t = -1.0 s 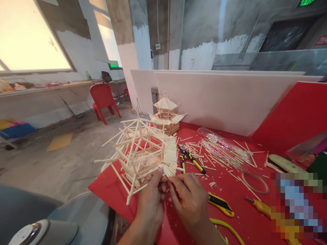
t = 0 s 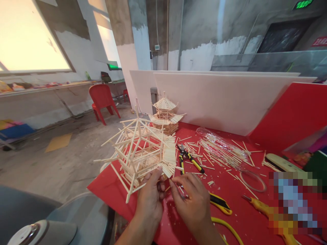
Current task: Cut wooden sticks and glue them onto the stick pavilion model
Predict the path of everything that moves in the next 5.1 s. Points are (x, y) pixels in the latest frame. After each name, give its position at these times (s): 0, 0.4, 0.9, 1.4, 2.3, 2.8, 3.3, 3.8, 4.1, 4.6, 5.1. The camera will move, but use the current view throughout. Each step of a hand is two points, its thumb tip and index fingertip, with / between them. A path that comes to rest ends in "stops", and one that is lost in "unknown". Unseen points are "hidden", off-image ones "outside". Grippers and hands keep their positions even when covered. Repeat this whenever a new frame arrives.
scissors with red and yellow handles: (223, 224) (223, 224) (223, 224) (223, 224) (223, 224) (223, 224) (223, 224) (223, 224) (223, 224) (223, 224) (209, 224)
wooden stick: hidden hidden hidden hidden hidden hidden (209, 169) (193, 218) (183, 232) (173, 224) (180, 215)
short wooden stick piece: (169, 178) (170, 179) (186, 182) (218, 201) hidden hidden hidden hidden hidden hidden hidden
left hand: (164, 167)/(158, 174) (164, 168)/(159, 175) (174, 187)/(168, 184) (186, 193)/(179, 211) (165, 197)/(161, 202) (165, 200)/(162, 206) (178, 204)/(173, 214) (196, 210)/(195, 204) (183, 211)/(184, 203) (181, 209)/(180, 201) (184, 206)/(182, 205)
right hand: (175, 182)/(172, 183) (175, 182)/(173, 184) (191, 187)/(189, 186) (225, 206)/(221, 205) (172, 165)/(175, 161) unknown

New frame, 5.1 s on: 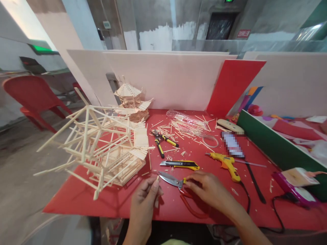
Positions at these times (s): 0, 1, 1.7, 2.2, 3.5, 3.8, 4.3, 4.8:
scissors with red and yellow handles: (183, 186) (182, 199) (183, 201) (186, 199) (192, 201) stops
wooden stick: (157, 191) (154, 189) (156, 184) (159, 185) (166, 190) (169, 189) (173, 193) (166, 191)
left hand: (160, 181)/(159, 182) (159, 188)/(160, 187) (160, 188)/(161, 195) (162, 188)/(164, 194) (166, 187)/(165, 205) (166, 188)/(167, 199) (166, 188)/(165, 202) (165, 187)/(164, 204)
right hand: (190, 183)/(187, 185) (177, 215)/(172, 190) (178, 214)/(173, 197) (183, 217)/(175, 192) (186, 214)/(179, 196) (185, 221)/(179, 193) (186, 220)/(179, 193) (185, 213)/(179, 198)

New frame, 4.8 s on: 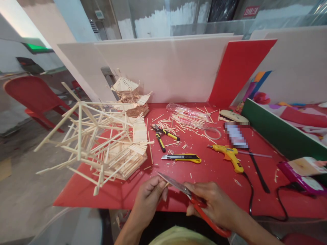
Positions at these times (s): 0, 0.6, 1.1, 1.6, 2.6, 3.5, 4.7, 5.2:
scissors with red and yellow handles: (191, 196) (171, 175) stops
wooden stick: (167, 184) (152, 189) (147, 172) (141, 162) (139, 159) (137, 159) (152, 168) (166, 182)
left hand: (165, 181)/(165, 196) (143, 172)/(141, 171) (139, 165)/(141, 170) (130, 156)/(132, 158) (131, 153)/(132, 158) (131, 151)/(132, 160) (149, 184)/(148, 192) (166, 182)/(173, 187)
right hand: (186, 205)/(180, 190) (184, 195)/(181, 182) (165, 183)/(161, 182) (156, 171)/(152, 168) (146, 163)/(148, 173) (141, 159)/(147, 177) (164, 172)/(178, 174) (175, 182)/(186, 183)

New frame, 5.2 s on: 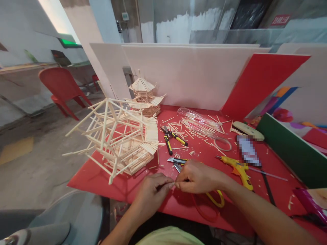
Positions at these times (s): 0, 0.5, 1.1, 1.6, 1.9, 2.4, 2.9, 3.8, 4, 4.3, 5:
scissors with red and yellow handles: (204, 197) (204, 197) (192, 182) (206, 190) (196, 186) (199, 184) (204, 187) (208, 188) (207, 189) (201, 188) (197, 181)
wooden stick: (173, 184) (176, 185) (175, 161) (180, 158) (187, 159) (192, 160) (197, 163) (198, 162) (189, 155) (175, 151) (173, 153)
left hand: (173, 183)/(178, 189) (175, 184)/(179, 192) (169, 167)/(169, 173) (175, 166)/(175, 169) (181, 169)/(182, 173) (181, 170)/(184, 175) (183, 172)/(187, 181) (189, 171)/(188, 184) (181, 166)/(181, 177) (170, 162)/(171, 168) (171, 164)/(172, 171)
right hand: (182, 185)/(193, 188) (184, 186)/(193, 191) (209, 204)/(197, 179) (204, 207)/(204, 179) (190, 199)/(190, 174) (192, 195)/(191, 174) (205, 196)/(194, 177) (207, 198)/(195, 178) (209, 203)/(197, 180) (205, 199)/(197, 180) (170, 138)/(172, 135)

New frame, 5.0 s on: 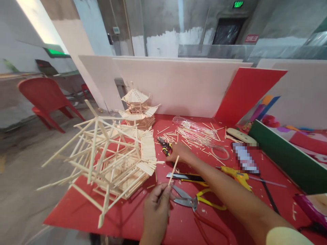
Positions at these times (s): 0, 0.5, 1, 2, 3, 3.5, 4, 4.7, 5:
black and yellow cutting pliers: (167, 147) (213, 179) (200, 205) (196, 204) (200, 206) (210, 215) (196, 183) (184, 157) (184, 157)
wooden stick: (174, 171) (181, 167) (191, 176) (195, 180) (197, 180) (193, 183) (176, 186) (170, 193) (165, 197)
left hand: (172, 187)/(173, 193) (181, 181)/(182, 188) (183, 194)/(187, 204) (184, 198)/(190, 204) (192, 196)/(190, 207) (187, 198)/(187, 210) (181, 187)/(180, 188) (172, 192)/(170, 194) (168, 201)/(166, 201)
right hand: (168, 151)/(169, 147) (218, 197)/(198, 182) (218, 230)/(200, 188) (213, 231)/(198, 191) (223, 240)/(199, 194) outside/(205, 230) unknown

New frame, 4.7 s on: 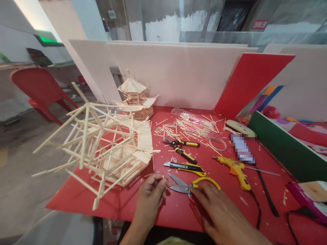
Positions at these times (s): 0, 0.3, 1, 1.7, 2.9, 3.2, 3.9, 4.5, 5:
scissors with red and yellow handles: (191, 191) (192, 193) (202, 202) (196, 201) (204, 201) (200, 201) (201, 200) (198, 193) (204, 192)
wooden stick: (165, 180) (160, 184) (163, 184) (164, 188) (175, 185) (171, 185) (172, 185) (172, 186) (167, 184)
left hand: (167, 178)/(165, 181) (163, 187)/(161, 187) (164, 187)/(166, 186) (167, 187)/(176, 188) (176, 186)/(180, 192) (175, 187)/(179, 197) (176, 188)/(179, 195) (172, 181)/(169, 183) (169, 182)/(164, 180)
right hand: (204, 211)/(190, 189) (207, 210)/(192, 183) (195, 207)/(190, 181) (187, 215)/(181, 187) (197, 213)/(191, 192) (194, 216)/(188, 192) (196, 218)/(190, 190) (202, 203)/(196, 185) (172, 194)/(169, 193)

